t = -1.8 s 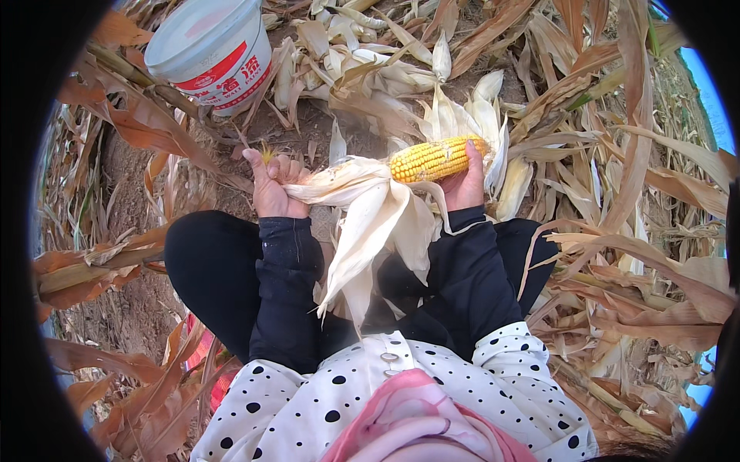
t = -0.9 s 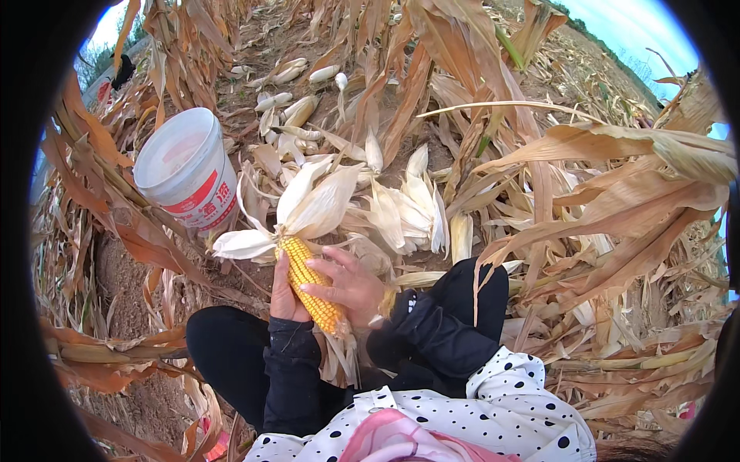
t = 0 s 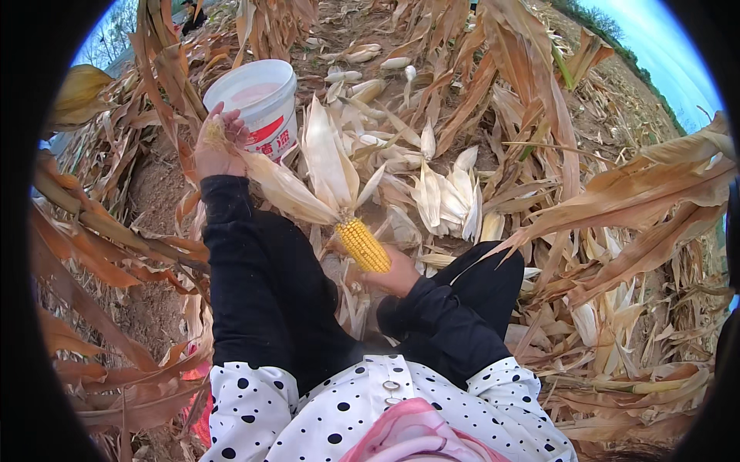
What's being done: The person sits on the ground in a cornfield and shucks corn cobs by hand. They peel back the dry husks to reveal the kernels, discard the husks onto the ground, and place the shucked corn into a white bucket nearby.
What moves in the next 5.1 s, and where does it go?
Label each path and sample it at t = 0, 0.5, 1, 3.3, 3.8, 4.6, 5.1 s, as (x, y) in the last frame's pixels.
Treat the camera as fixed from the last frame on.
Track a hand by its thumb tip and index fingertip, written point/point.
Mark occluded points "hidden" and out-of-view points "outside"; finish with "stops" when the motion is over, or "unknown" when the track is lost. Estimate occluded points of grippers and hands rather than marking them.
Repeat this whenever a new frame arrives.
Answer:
yellow corn cob: (363, 246) (382, 223) (390, 221) (363, 260) (359, 265) (369, 261) (380, 254)
pale corn husk bunch: (314, 179) (372, 143) (380, 135) (331, 167) (333, 168) (341, 160) (396, 166)
left hand: (221, 128)/(224, 109) (308, 212)/(319, 199) (371, 216)/(363, 192) (372, 225)/(360, 206) (371, 231)/(359, 209) (385, 232)/(367, 207) (398, 252)/(368, 218)
right hand: (363, 276)/(370, 254) (371, 241)/(371, 231) (378, 251)/(384, 229) unknown

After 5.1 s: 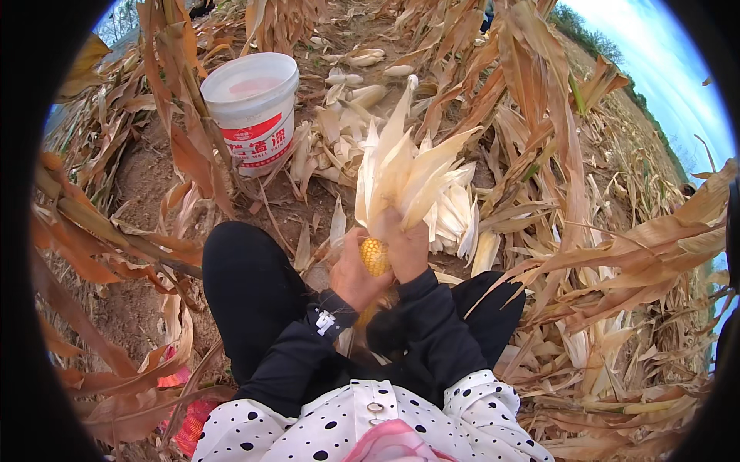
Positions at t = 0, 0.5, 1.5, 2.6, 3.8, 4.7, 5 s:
yellow corn cob: (373, 271) (378, 280) (374, 285) (296, 245) (310, 248) (360, 260) (365, 268)
pale corn husk bunch: (399, 179) (408, 189) (388, 173) (479, 242) (568, 327) hidden hidden
left hand: (392, 270)/(362, 232) (390, 264)/(373, 236) (377, 258)/(383, 241) (271, 214)/(296, 190) (294, 211)/(316, 196) (363, 246)/(353, 216) (356, 234)/(361, 221)
right hand: (388, 212)/(385, 203) (392, 214)/(389, 207) (421, 190)/(421, 193) (484, 267)/(475, 263) (547, 352)/(550, 337) (443, 321)/(451, 282) (358, 301)/(360, 266)

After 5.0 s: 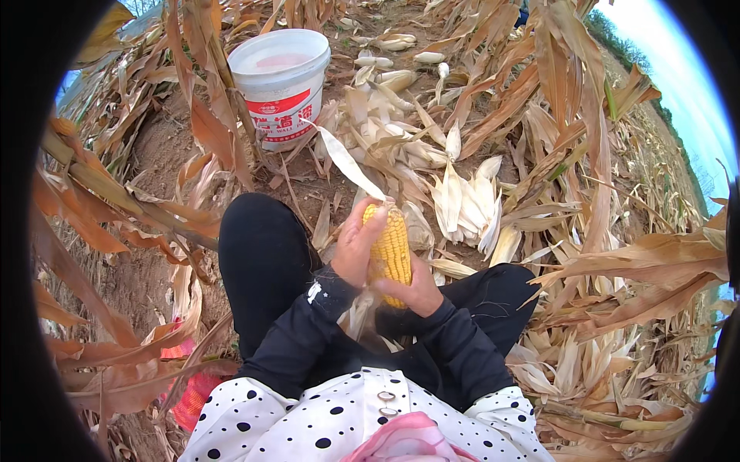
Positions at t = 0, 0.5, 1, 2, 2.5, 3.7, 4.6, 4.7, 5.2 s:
yellow corn cob: (390, 252) (383, 264) (401, 253) (351, 208) (311, 60) hidden hidden hidden hidden
ear of corn with brown silk: hidden hidden hidden hidden hidden (369, 191) (350, 187) (345, 182) (391, 157)
left hand: (384, 215)/(389, 203) (339, 196)/(350, 211) (382, 221)/(397, 224) (344, 193)/(353, 192) (316, 41)/(312, 44) (327, 65)/(338, 66) (389, 122)/(399, 114) (387, 132)/(399, 122) (358, 112)/(351, 109)
right hand: (379, 284)/(383, 249) (377, 289)/(390, 260) (400, 265)/(389, 259) (405, 282)/(407, 259) (382, 313)/(375, 294) (364, 192)/(371, 181) (345, 189)/(348, 193) (346, 182)/(344, 188) (399, 187)/(391, 173)

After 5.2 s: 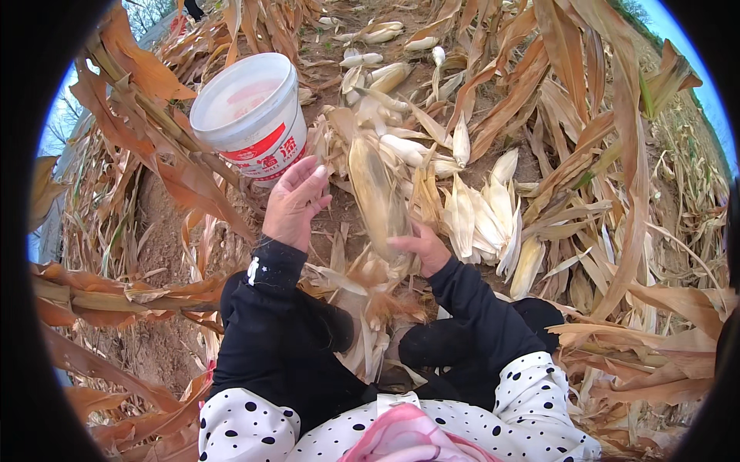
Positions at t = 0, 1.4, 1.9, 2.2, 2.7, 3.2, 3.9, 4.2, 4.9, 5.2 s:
ear of corn with brown silk: (379, 202) (353, 222) (399, 261) (400, 269) (396, 270) (400, 271) (340, 254) (336, 254) (377, 260) (372, 264)
tan and cream corn husk bunch: hidden hidden hidden hidden hidden hidden (391, 282) (387, 316) (414, 358) (417, 360)
left hand: (320, 171)/(318, 159) (366, 227)/(344, 204) (410, 276)/(399, 248) (413, 274)/(403, 248) (407, 265)/(400, 247) (407, 261)/(402, 244) (330, 218)/(334, 218) (316, 214)/(322, 216) (365, 229)/(370, 219) (344, 227)/(355, 225)
right hand: (391, 241)/(384, 217) (414, 269)/(403, 245) (416, 233)/(412, 230) (421, 231)/(417, 231) (412, 237)/(410, 227) (418, 241)/(417, 229) (410, 265)/(410, 262) (397, 353)/(399, 351) (368, 304)/(377, 270) (370, 309)/(378, 266)

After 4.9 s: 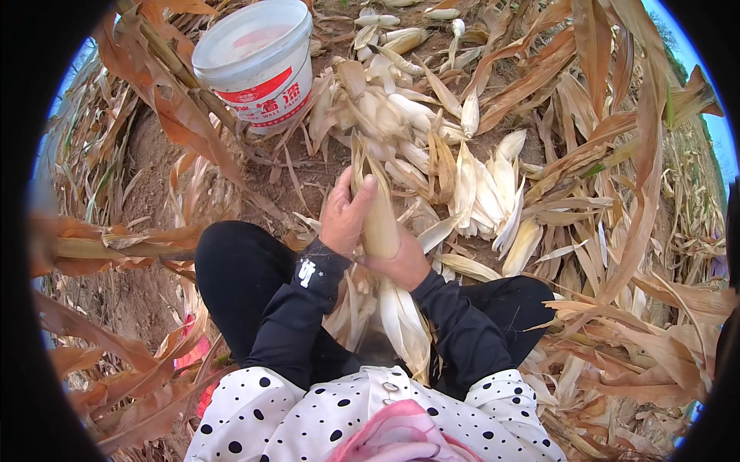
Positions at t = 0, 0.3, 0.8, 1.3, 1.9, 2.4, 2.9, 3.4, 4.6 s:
ear of corn with brown silk: (377, 214) (371, 217) (364, 225) (369, 237) (404, 222) (480, 202) (444, 202) (422, 197) (408, 221)
tan and cream corn husk bunch: (405, 323) (408, 325) (408, 330) (410, 337) (379, 235) (384, 212) (398, 245) (393, 251) (415, 245)
left hand: (371, 177)/(375, 169) (346, 173)/(358, 173) (335, 183)/(344, 179) (343, 196)/(357, 199) (347, 186)/(371, 184) (312, 180)/(319, 172) (415, 207)/(425, 205) (395, 201)/(411, 202) (424, 223)/(407, 198)
right hand: (361, 260)/(374, 225) (363, 265)/(375, 221) (365, 277)/(376, 234) (370, 284)/(371, 242) (417, 212)/(408, 198) (518, 197)/(498, 180) (466, 198)/(457, 179) (420, 205)/(439, 183) (433, 203)/(425, 191)

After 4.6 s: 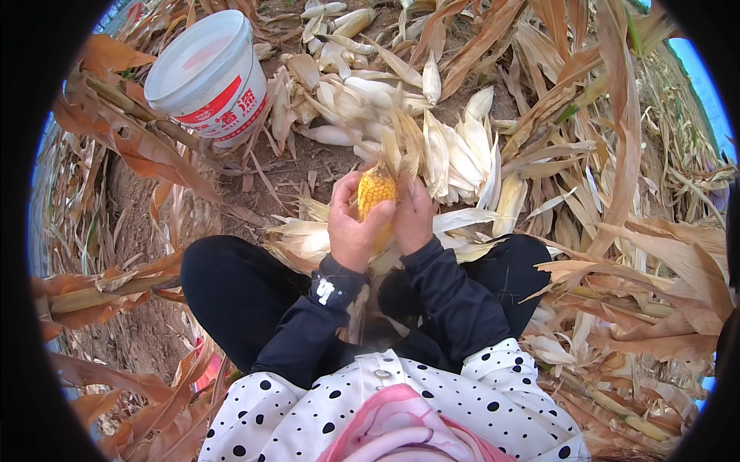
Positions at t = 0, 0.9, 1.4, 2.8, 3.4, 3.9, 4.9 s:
ear of corn with brown silk: (376, 202) (399, 226) (360, 244) (310, 186) (335, 181) (275, 156) (284, 158)
tan and cream corn husk bunch: (387, 225) (449, 182) (372, 191) (323, 194) (368, 183) (465, 182) (548, 334)
left hand: (388, 200)/(368, 178) (406, 241)/(395, 208) (385, 228)/(387, 205) (333, 195)/(337, 167) (352, 140)/(368, 145) (293, 106)/(315, 106) (315, 150)/(328, 147)
right hand: (399, 178)/(389, 168) (431, 174)/(431, 169) (450, 180)/(434, 171) (355, 191)/(344, 152) (374, 153)/(371, 146) (473, 150)/(483, 129) (565, 341)/(569, 328)

